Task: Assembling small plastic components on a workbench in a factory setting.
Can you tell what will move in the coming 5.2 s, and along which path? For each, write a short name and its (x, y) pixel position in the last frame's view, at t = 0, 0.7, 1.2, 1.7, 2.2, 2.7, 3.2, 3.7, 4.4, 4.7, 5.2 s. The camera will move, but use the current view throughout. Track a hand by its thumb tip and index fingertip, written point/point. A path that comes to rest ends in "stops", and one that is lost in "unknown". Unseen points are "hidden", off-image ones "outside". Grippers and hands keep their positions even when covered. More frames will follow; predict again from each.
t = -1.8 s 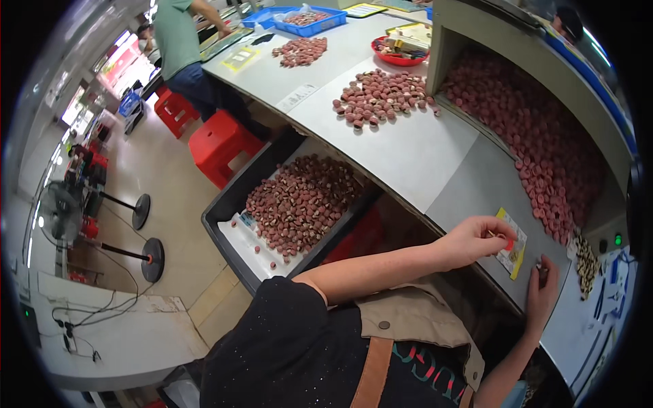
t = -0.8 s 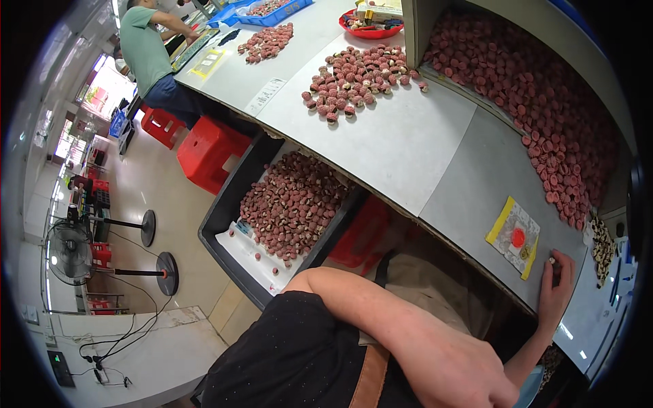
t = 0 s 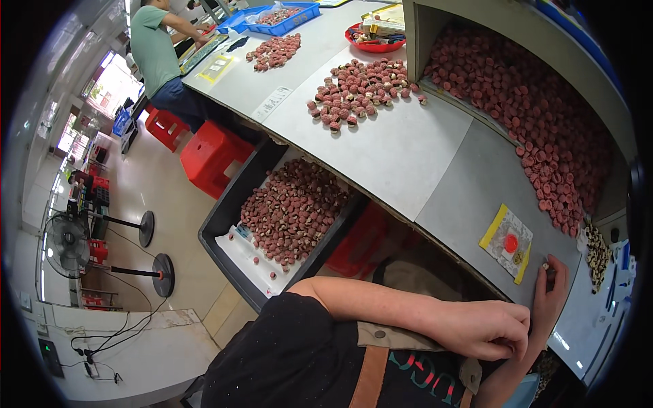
left hand: (505, 357)/(511, 357) (515, 338)/(526, 336) (516, 335)/(524, 332) (520, 323)/(526, 320) (509, 235)/(518, 228) (502, 205)/(513, 202) (504, 220)/(512, 216) (510, 224)/(516, 218) (514, 230)/(518, 225) (514, 234)/(517, 230) (514, 233)/(515, 232)

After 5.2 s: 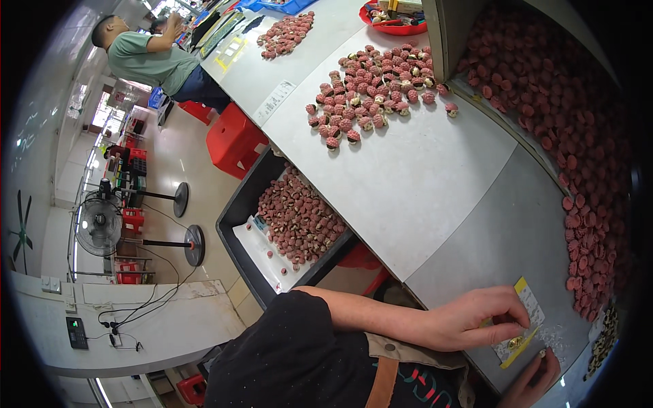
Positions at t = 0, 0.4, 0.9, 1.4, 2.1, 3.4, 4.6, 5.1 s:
pink plastic cap: hidden hidden hidden (504, 267) (511, 287) (503, 322) (433, 103) (433, 103)
small cream and black figurine head: (543, 354) (542, 352) (546, 360) (545, 353) (520, 326) (503, 347) hidden hidden
left hand: (512, 334)/(518, 327) (511, 332)/(519, 324) (518, 323)/(527, 317) (514, 304)/(530, 290) (504, 309)/(523, 295) (497, 352)/(528, 305) (552, 254)/(568, 241) (553, 276)/(561, 264)
right hand: (539, 356)/(548, 350) (541, 355)/(548, 350) (541, 365)/(551, 357) (543, 364)/(551, 356) (519, 337)/(526, 328) (494, 341)/(515, 340) unknown

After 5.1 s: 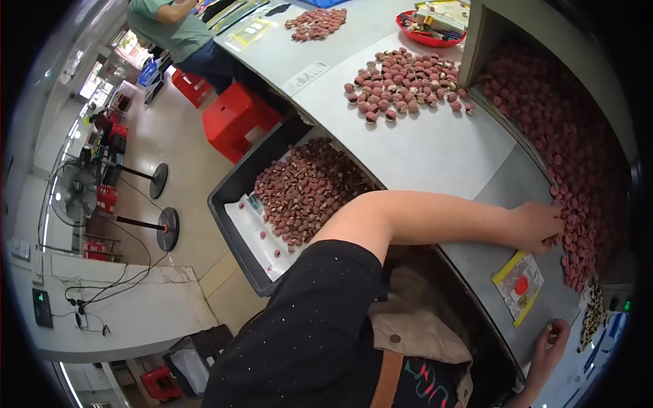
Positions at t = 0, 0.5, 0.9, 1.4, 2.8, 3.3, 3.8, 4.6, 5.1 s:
pink plastic cap: hidden (531, 230) (524, 245) (516, 260) (524, 274) (524, 283) (518, 288) (456, 122) (456, 122)
small cream and black figurine head: (550, 326) (556, 309) (560, 294) (559, 304) (523, 279) (524, 289) (519, 293) (457, 127) (457, 127)
left hand: (549, 246)/(555, 236) (532, 242)/(536, 234) (532, 239)/(539, 239) (533, 251)/(541, 247) (533, 265)/(539, 262) (530, 277)/(541, 263) (526, 297)/(542, 263) (553, 243)/(563, 232) (557, 229)/(564, 223)
right hand: (551, 331)/(555, 322) (550, 310)/(556, 303) (554, 306)/(560, 296) (553, 314)/(558, 309) (537, 286)/(548, 277) (529, 290)/(547, 279) (523, 288)/(541, 283) (585, 315)/(593, 304) (581, 322)/(587, 314)

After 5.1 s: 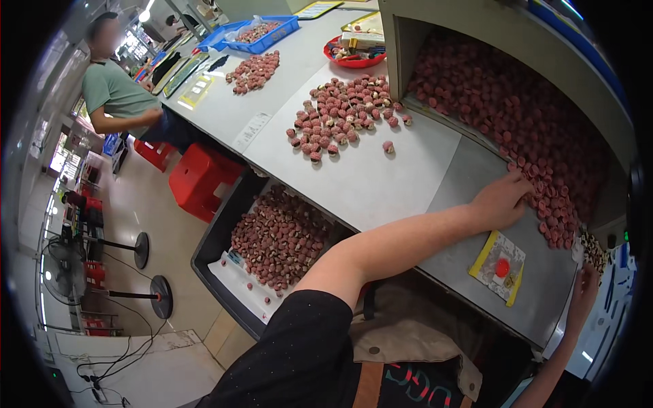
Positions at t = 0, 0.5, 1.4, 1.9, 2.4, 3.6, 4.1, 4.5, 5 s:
pink plastic cap: hidden hidden hidden hidden hidden (485, 236) (495, 248) (493, 248) (500, 254)
small cream and black figurine head: hidden (535, 284) (533, 273) (534, 274) (534, 278) (524, 265) (507, 269) (505, 266) (518, 264)
left hand: (520, 205)/(527, 197) (504, 211)/(508, 205) (500, 251)/(510, 241) (501, 254)/(509, 244) (501, 256)/(509, 246) (480, 233)/(493, 228) (488, 242)/(499, 232) (484, 238)/(499, 232) (491, 245)/(500, 242)
right hand: (580, 275)/(584, 265) (532, 287)/(538, 283) (533, 274)/(536, 267) (536, 279)/(537, 269) (533, 281)/(536, 273) (532, 278)/(535, 269) (512, 277)/(515, 267) (507, 275)/(512, 265) (518, 272)/(521, 261)

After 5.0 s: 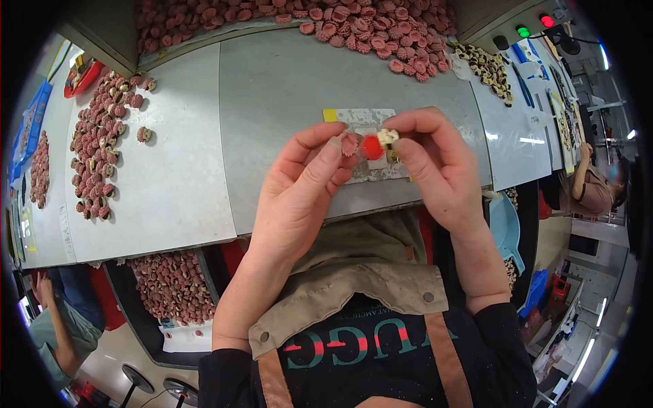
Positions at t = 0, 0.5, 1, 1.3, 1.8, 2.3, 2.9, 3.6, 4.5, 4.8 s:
pink plastic cap: (349, 144) (353, 144) (375, 163) (371, 158) hidden hidden hidden hidden hidden hidden
small cream and black figurine head: (388, 137) (363, 144) (384, 166) (378, 161) hidden hidden hidden hidden hidden hidden
small cream and black figurine head: hidden hidden hidden hidden hidden hidden (451, 118) (443, 116) (372, 145) (377, 140)
left hand: (325, 146)/(339, 127) (348, 161)/(343, 135) (374, 173)/(340, 113) (379, 177)/(354, 121) (226, 124)/(228, 99) (346, 62)/(350, 43) (352, 67)/(350, 55) (326, 130)/(340, 111) stops
right hand: (395, 147)/(390, 130) (372, 157)/(371, 136) (365, 176)/(367, 147) (363, 169)/(375, 149) (462, 111)/(466, 92) (477, 78)/(480, 70) (455, 120)/(454, 109) (451, 124)/(450, 112) (384, 150)/(382, 137) (390, 147)/(387, 135)

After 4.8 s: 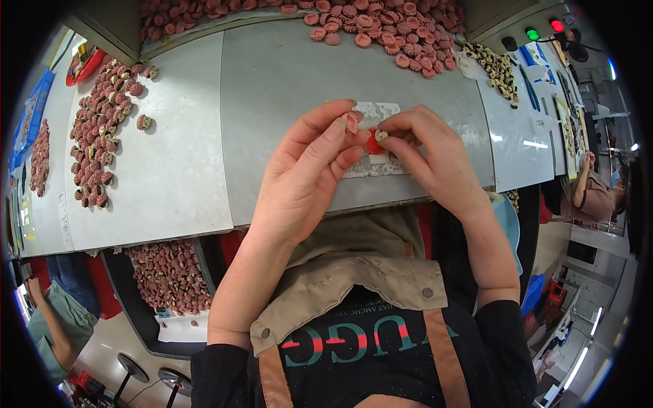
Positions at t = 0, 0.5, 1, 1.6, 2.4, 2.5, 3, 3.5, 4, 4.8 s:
pink plastic cap: (351, 123) (367, 130) (375, 150) (368, 144) hidden hidden hidden hidden hidden hidden
small cream and black figurine head: (381, 136) (376, 133) (386, 153) (373, 151) hidden hidden hidden hidden hidden hidden
pink plastic cap: hidden hidden hidden hidden hidden hidden hidden (352, 121) (347, 129) (366, 136)
small cream and black figurine head: hidden hidden hidden hidden (490, 88) (478, 104) (431, 115) (430, 122) (378, 138) (394, 130)
left hand: (333, 126)/(347, 102) (359, 143)/(361, 121) (381, 164)/(360, 114) (364, 153)/(358, 123) (340, 63)/(339, 49) (327, 78)/(328, 63) (296, 112)/(299, 95) (327, 118)/(347, 101) (326, 128)/(341, 105) (347, 134)/(357, 115)
right hand: (393, 144)/(391, 131) (378, 149)/(380, 124) (375, 165)/(380, 135) (389, 149)/(396, 128) (492, 92)/(495, 88) (482, 109)/(483, 103) (437, 124)/(435, 110) (439, 130)/(436, 114) (391, 145)/(384, 130) (402, 141)/(394, 118)

